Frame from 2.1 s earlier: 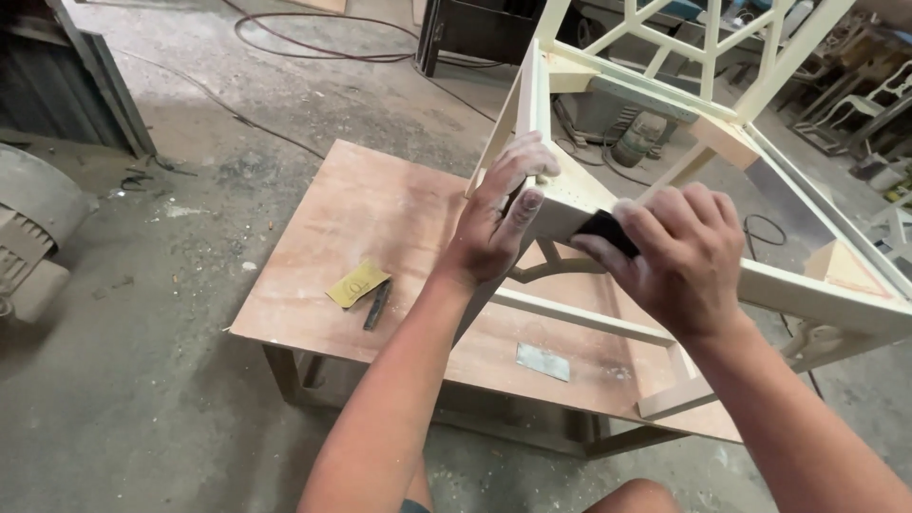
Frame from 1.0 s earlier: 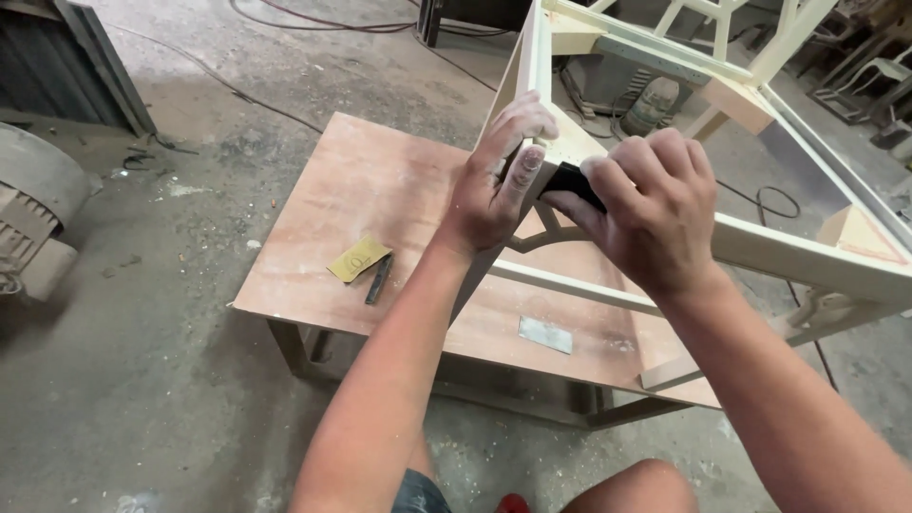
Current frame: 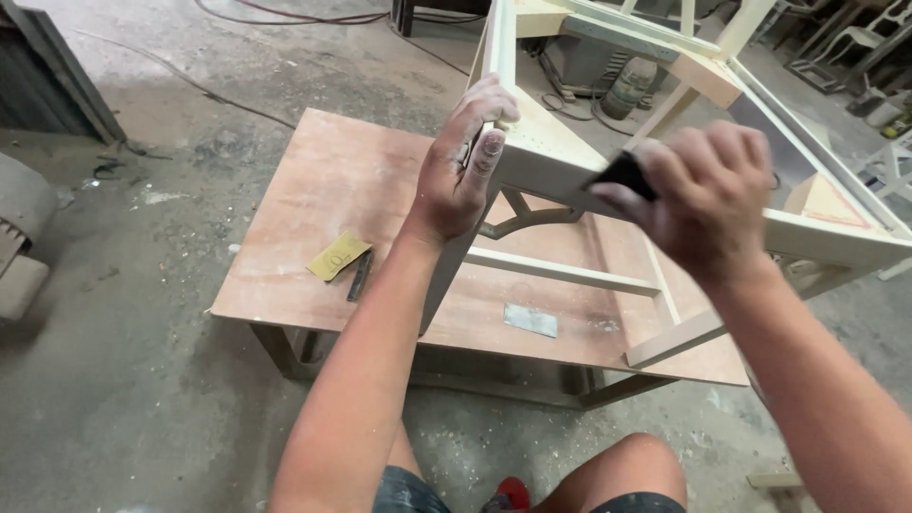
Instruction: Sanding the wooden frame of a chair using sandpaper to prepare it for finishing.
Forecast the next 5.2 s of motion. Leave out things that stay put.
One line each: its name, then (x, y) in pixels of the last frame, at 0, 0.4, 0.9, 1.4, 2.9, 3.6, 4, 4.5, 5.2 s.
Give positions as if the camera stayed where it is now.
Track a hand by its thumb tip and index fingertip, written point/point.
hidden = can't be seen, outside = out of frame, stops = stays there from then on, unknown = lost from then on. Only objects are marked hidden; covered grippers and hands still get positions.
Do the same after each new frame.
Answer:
cream wooden chair frame: (656, 154) (650, 158) (683, 157) (683, 157) (742, 25) (760, 22) (759, 26) (754, 18) (759, 3)
black sandpaper sheet: (624, 177) (568, 159) (779, 353) (553, 380) outside outside outside outside outside
narrow grey sandpaper strip: (467, 154) (463, 155) (428, 238) (401, 300) (401, 300) (401, 300) (401, 300) (401, 300) hidden
left hand: (496, 136)/(518, 126) (498, 139)/(518, 123) (471, 228)/(422, 178) (565, 404)/(540, 354) (774, 6)/outside (830, 130)/outside (859, 125)/outside (839, 156)/outside (894, 87)/outside
right hand: (591, 194)/(649, 163) (531, 175)/(588, 140) (809, 339)/(816, 327) (723, 354)/(705, 348) outside/(899, 221) outside/(894, 221) outside/(897, 226) outside/(891, 215) outside/(902, 216)

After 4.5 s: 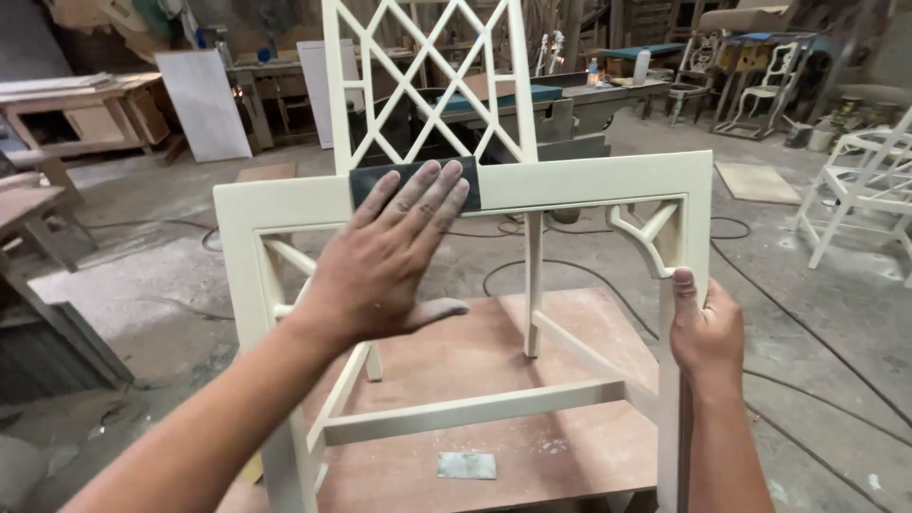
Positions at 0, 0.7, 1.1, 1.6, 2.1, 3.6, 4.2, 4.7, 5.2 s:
black sandpaper sheet: (415, 187) (511, 170) (520, 172) (472, 177) (432, 189) (360, 187) (383, 175) (345, 185) (415, 190)
left hand: (475, 302)/(464, 189) (518, 236)/(562, 168) (578, 297)/(570, 174) (519, 303)/(530, 184) (478, 311)/(489, 196) (433, 312)/(428, 184) (431, 304)/(440, 175) (409, 304)/(407, 185) (474, 312)/(478, 196)
right hand: (682, 270)/(672, 291) (681, 255)/(674, 290) (681, 255)/(682, 298) (691, 262)/(682, 296) (694, 264)/(681, 286) (693, 259)/(683, 294) (691, 254)/(688, 295) (690, 252)/(688, 296) (691, 260)/(683, 294)

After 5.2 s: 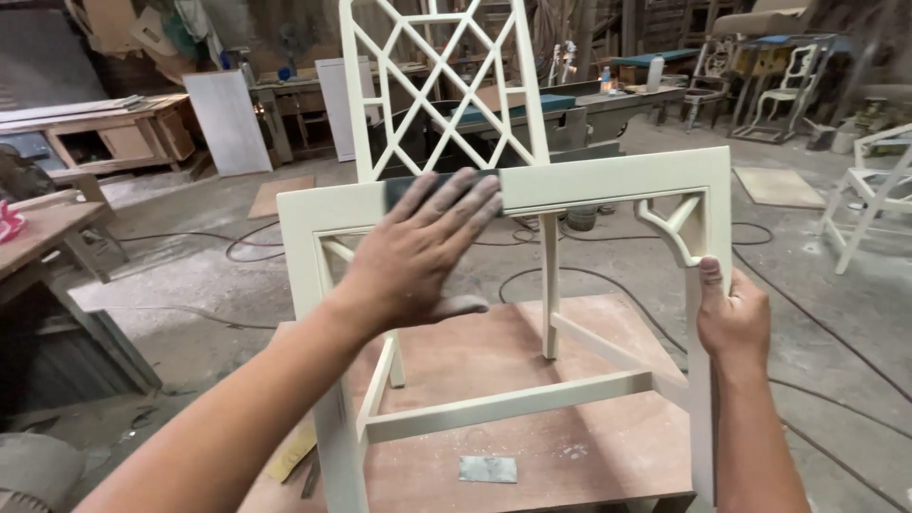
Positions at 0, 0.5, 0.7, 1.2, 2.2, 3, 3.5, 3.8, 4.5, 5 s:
cream wooden chair frame: (487, 204) (483, 208) (482, 210) (484, 209) (487, 209) (487, 213) (482, 211) (482, 208) (485, 223) (470, 230)
black sandpaper sheet: (443, 194) (506, 194) (502, 198) (453, 194) (504, 191) (561, 193) (610, 182) (434, 192) (461, 208) (460, 166)
left hand: (499, 307)/(502, 198) (555, 293)/(568, 200) (542, 298)/(560, 204) (492, 289)/(510, 198) (519, 320)/(559, 203) (594, 309)/(617, 199) (656, 307)/(667, 175) (474, 321)/(465, 192) (416, 249)/(461, 200) (421, 194)/(419, 180)
right hand: (708, 258)/(702, 293) (709, 257)/(705, 296) (712, 257)/(710, 299) (711, 262)/(714, 306) (715, 263)/(704, 296) (717, 263)/(718, 306) (715, 262)/(702, 288) (711, 260)/(702, 295) (716, 270)/(707, 299) (489, 214)/(546, 90)

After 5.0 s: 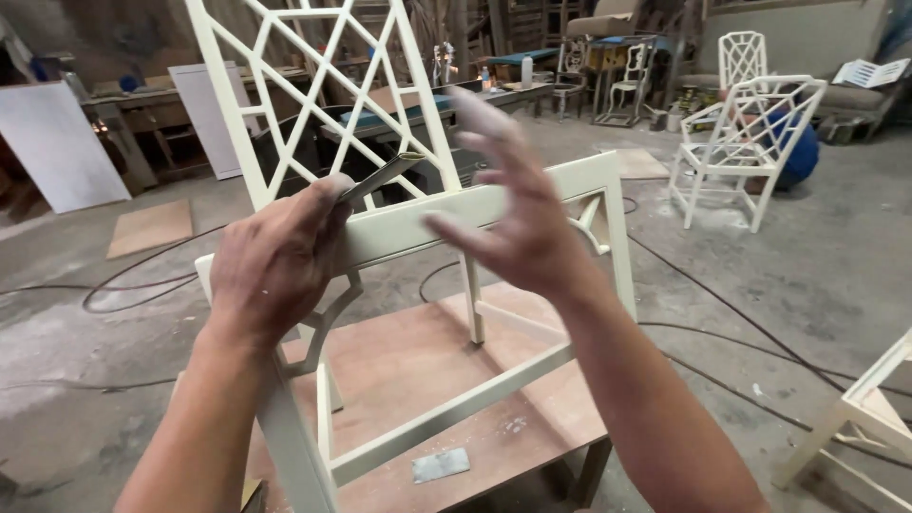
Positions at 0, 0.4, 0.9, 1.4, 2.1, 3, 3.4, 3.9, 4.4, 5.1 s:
cream wooden chair frame: (399, 239) (379, 237) (387, 237) (383, 236) (383, 231) (383, 226) (382, 226) (378, 221) (384, 223) (385, 216)
black sandpaper sheet: (379, 178) (622, 148) (567, 210) (563, 196) (555, 191) (564, 192) (559, 183) (544, 185) (582, 185) (563, 177)
left hand: (344, 211)/(338, 196) (385, 222)/(317, 247) (390, 222)/(321, 234) (380, 216)/(317, 260) (375, 211)/(319, 255) (377, 207)/(315, 252) (371, 206)/(312, 255) (373, 204)/(307, 248) stops
right hand: (420, 223)/(456, 102) (610, 184)/(628, 185) (542, 258)/(575, 178) (478, 249)/(562, 170) (475, 252)/(563, 166) (496, 232)/(575, 162) (476, 241)/(569, 164) (470, 244)/(553, 163) (516, 217)/(589, 163) (484, 218)/(560, 152)

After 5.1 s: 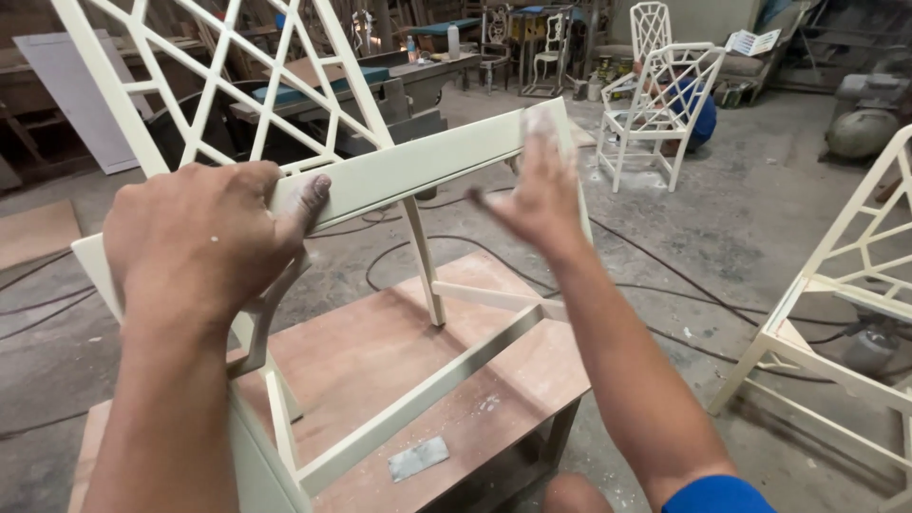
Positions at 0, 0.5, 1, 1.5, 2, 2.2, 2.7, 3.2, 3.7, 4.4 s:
black sandpaper sheet: (534, 140) (528, 133) (517, 134) (502, 138) (522, 129) (542, 124) (537, 120) (507, 132) (537, 132) (574, 186)
left hand: (323, 180)/(250, 239) (328, 175)/(248, 243) (318, 175)/(245, 243) (320, 176)/(241, 237) (317, 184)/(241, 239) (317, 184)/(241, 237) (318, 187)/(240, 239) (311, 189)/(241, 241) (322, 186)/(238, 244) (209, 368)/(80, 296)
right hand: (454, 191)/(527, 113) (442, 202)/(527, 106) (436, 219)/(515, 113) (418, 239)/(497, 128) (450, 196)/(511, 114) (476, 176)/(530, 108) (476, 159)/(534, 98) (449, 203)/(496, 116) (489, 173)/(530, 119) (557, 214)/(564, 172)

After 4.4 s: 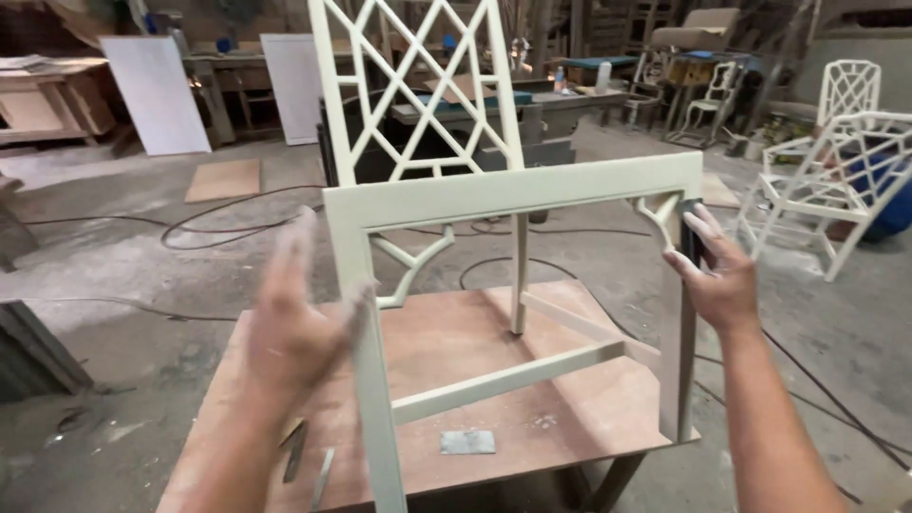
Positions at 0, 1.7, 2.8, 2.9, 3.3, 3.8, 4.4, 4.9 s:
cream wooden chair frame: (484, 207) (498, 304) (489, 290) (488, 291) (487, 290) (487, 296) (486, 287) (491, 290)
black sandpaper sheet: (693, 232) (696, 266) (376, 359) (341, 358) (389, 353) (340, 364) (333, 354) (362, 356)
left hand: (369, 281)/(311, 212) (368, 411)/(360, 393) (374, 409)/(372, 383) (371, 410)/(371, 384) (372, 411)/(372, 382) (370, 411)/(369, 382) (371, 414)/(371, 387) (372, 418)/(372, 385)
right hand: (667, 254)/(685, 217) (669, 284)/(676, 278) (419, 380)/(363, 353) (388, 384)/(336, 355) (452, 372)/(367, 354) (384, 386)/(331, 369) (374, 385)/(332, 364) (403, 387)/(354, 358)

